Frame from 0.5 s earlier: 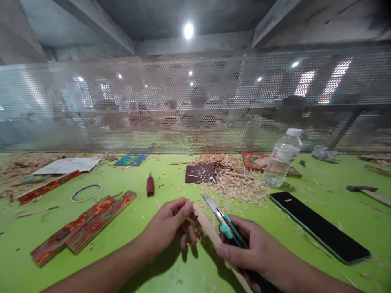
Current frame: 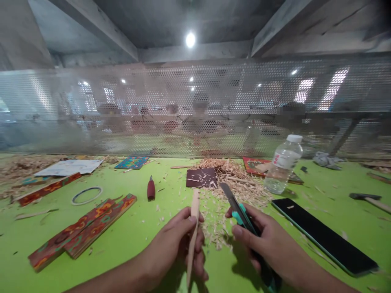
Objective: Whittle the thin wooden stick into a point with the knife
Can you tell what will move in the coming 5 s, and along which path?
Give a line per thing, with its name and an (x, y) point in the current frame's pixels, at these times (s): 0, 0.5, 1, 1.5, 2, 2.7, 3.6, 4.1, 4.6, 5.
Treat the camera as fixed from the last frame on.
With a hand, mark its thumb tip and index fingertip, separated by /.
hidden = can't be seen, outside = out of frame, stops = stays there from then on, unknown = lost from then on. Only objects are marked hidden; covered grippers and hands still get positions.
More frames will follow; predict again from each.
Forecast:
thin pale wooden stick: (194, 234) (194, 232) (196, 229) (201, 232) (203, 233) (202, 235) (203, 238) (207, 233) (208, 257) (204, 257)
black and teal utility knife: (250, 233) (230, 243) (229, 246) (229, 252) (228, 253) (227, 254) (229, 255) (231, 255) (242, 280) (241, 285)
left hand: (198, 215)/(201, 224) (220, 243)/(213, 240) (223, 251)/(216, 247) (231, 264)/(219, 253) (230, 260)/(217, 263) (234, 263)/(219, 272) (234, 268)/(218, 265) (234, 276)/(215, 258) outside (239, 289)/(234, 291)
right hand: (225, 225)/(227, 225) (228, 253)/(210, 226) (227, 258)/(211, 237) (225, 267)/(218, 256) (228, 265)/(217, 242) (224, 268)/(211, 258) (223, 263)/(229, 286) (224, 273)/(231, 279) outside/(227, 277) outside/(221, 267)

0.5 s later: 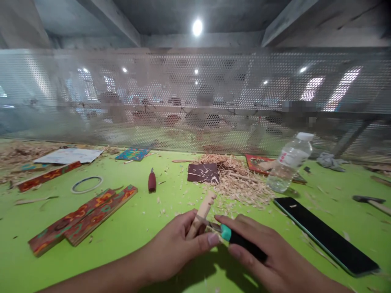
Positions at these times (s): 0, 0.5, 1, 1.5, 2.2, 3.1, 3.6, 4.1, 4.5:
thin pale wooden stick: (196, 225) (199, 223) (204, 226) (205, 227) (205, 229) (206, 232) (209, 227) (210, 251) (206, 251)
black and teal utility knife: (235, 238) (234, 241) (233, 248) (232, 249) (232, 250) (234, 251) (236, 251) (247, 276) (246, 281)
left hand: (225, 238)/(215, 235) (227, 246)/(219, 242) (236, 260)/(222, 248) (234, 255)/(219, 257) (239, 259)/(221, 266) (238, 264)/(220, 259) (237, 271)/(216, 251) (251, 290)/(233, 287) (242, 284)/(235, 284)
right hand: (230, 247)/(212, 220) (228, 253)/(213, 231) (226, 260)/(219, 249) (229, 259)/(218, 236) (226, 262)/(213, 251) (227, 258)/(230, 280) (227, 267)/(232, 272) outside/(227, 270) outside/(222, 260)

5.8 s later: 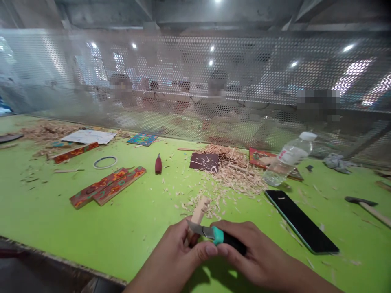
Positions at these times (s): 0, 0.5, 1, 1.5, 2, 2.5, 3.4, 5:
thin pale wooden stick: (196, 221) (197, 221) (205, 206) (239, 187) (233, 189) (229, 187) (231, 189) (229, 185)
black and teal utility knife: (224, 238) (223, 239) (228, 226) (255, 209) (246, 206) (241, 201) (244, 207) (246, 203)
left hand: (219, 244)/(209, 243) (217, 241)/(206, 246) (224, 231)/(203, 230) (255, 213)/(224, 202) (246, 205)/(221, 204) (242, 199)/(221, 202) (240, 204)/(215, 206) (253, 207)/(231, 206)
right hand: (214, 250)/(212, 249) (215, 252)/(211, 251) (217, 234)/(224, 243) (246, 212)/(244, 220) (240, 205)/(224, 216) (236, 204)/(224, 211) (234, 210)/(230, 215) (238, 203)/(234, 220)

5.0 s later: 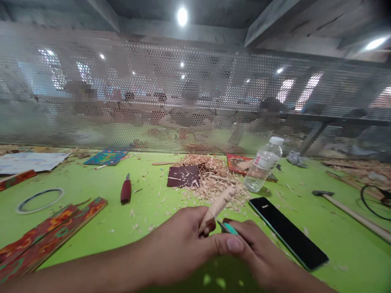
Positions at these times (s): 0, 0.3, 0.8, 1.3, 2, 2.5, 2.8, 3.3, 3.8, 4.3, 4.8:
left hand: (246, 245)/(218, 244) (244, 245)/(210, 245) (244, 243)/(211, 245) (243, 243)/(213, 247) (238, 246)/(210, 250) (231, 232)/(207, 237) (229, 228)/(207, 228) (228, 235)/(204, 249) (233, 240)/(205, 253) (223, 232)/(205, 226) (237, 247)/(205, 255)
right hand: (226, 242)/(224, 258) (223, 240)/(226, 257) (223, 239)/(231, 255) (222, 241)/(231, 254) (226, 250)/(232, 246) (224, 242)/(220, 234) (222, 239)/(221, 235) (225, 246)/(223, 238) (227, 249)/(217, 235) (221, 242)/(222, 236) (223, 252)/(222, 241)

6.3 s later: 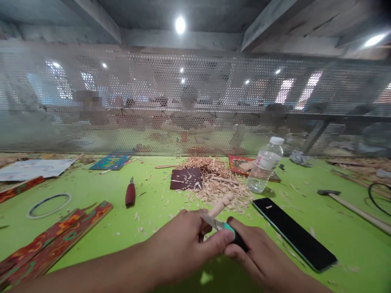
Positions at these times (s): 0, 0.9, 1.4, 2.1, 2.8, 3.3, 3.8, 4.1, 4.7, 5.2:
thin pale wooden stick: (213, 213) (205, 214) (203, 212) (200, 217) (201, 218) (202, 220) (204, 221) (202, 223) (202, 219) (203, 217)
black and teal utility knife: (233, 234) (229, 229) (224, 231) (228, 225) (227, 227) (229, 233) (230, 237) (227, 235) (226, 229) (227, 230)
left hand: (229, 232)/(209, 249) (230, 235)/(213, 242) (222, 232)/(207, 240) (223, 231)/(202, 237) (221, 223)/(206, 239) (218, 223)/(211, 240) (215, 238)/(206, 243) (222, 245)/(202, 250) (216, 222)/(210, 240) (215, 223)/(208, 236)
right hand: (224, 249)/(222, 243) (210, 234)/(226, 241) (214, 237)/(223, 243) (216, 225)/(220, 244) (216, 227)/(221, 248) (217, 232)/(219, 247) (218, 236)/(222, 251) (215, 234)/(222, 249) (218, 225)/(227, 250) (222, 233)/(222, 246)

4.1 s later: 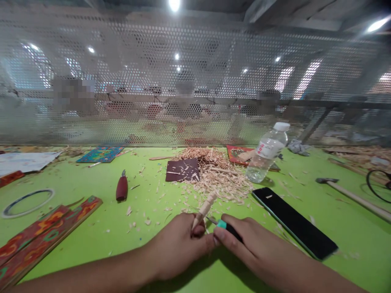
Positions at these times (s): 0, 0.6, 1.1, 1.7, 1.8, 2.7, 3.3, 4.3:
thin pale wooden stick: (200, 216) (200, 213) (201, 210) (201, 210) (200, 211) (198, 214) (196, 214) (201, 208)
left hand: (221, 240)/(200, 245) (216, 216)/(208, 235) (214, 217)/(206, 230) (213, 218)/(204, 232) (214, 219)/(204, 230) (215, 216)/(206, 232) (227, 243)/(223, 236) (221, 220)/(210, 242)
right hand: (214, 228)/(221, 242) (218, 219)/(227, 243) (221, 226)/(220, 239) (215, 222)/(215, 239) (216, 223)/(217, 241) (215, 221)/(215, 241) (213, 226)/(230, 237) (210, 230)/(225, 235)

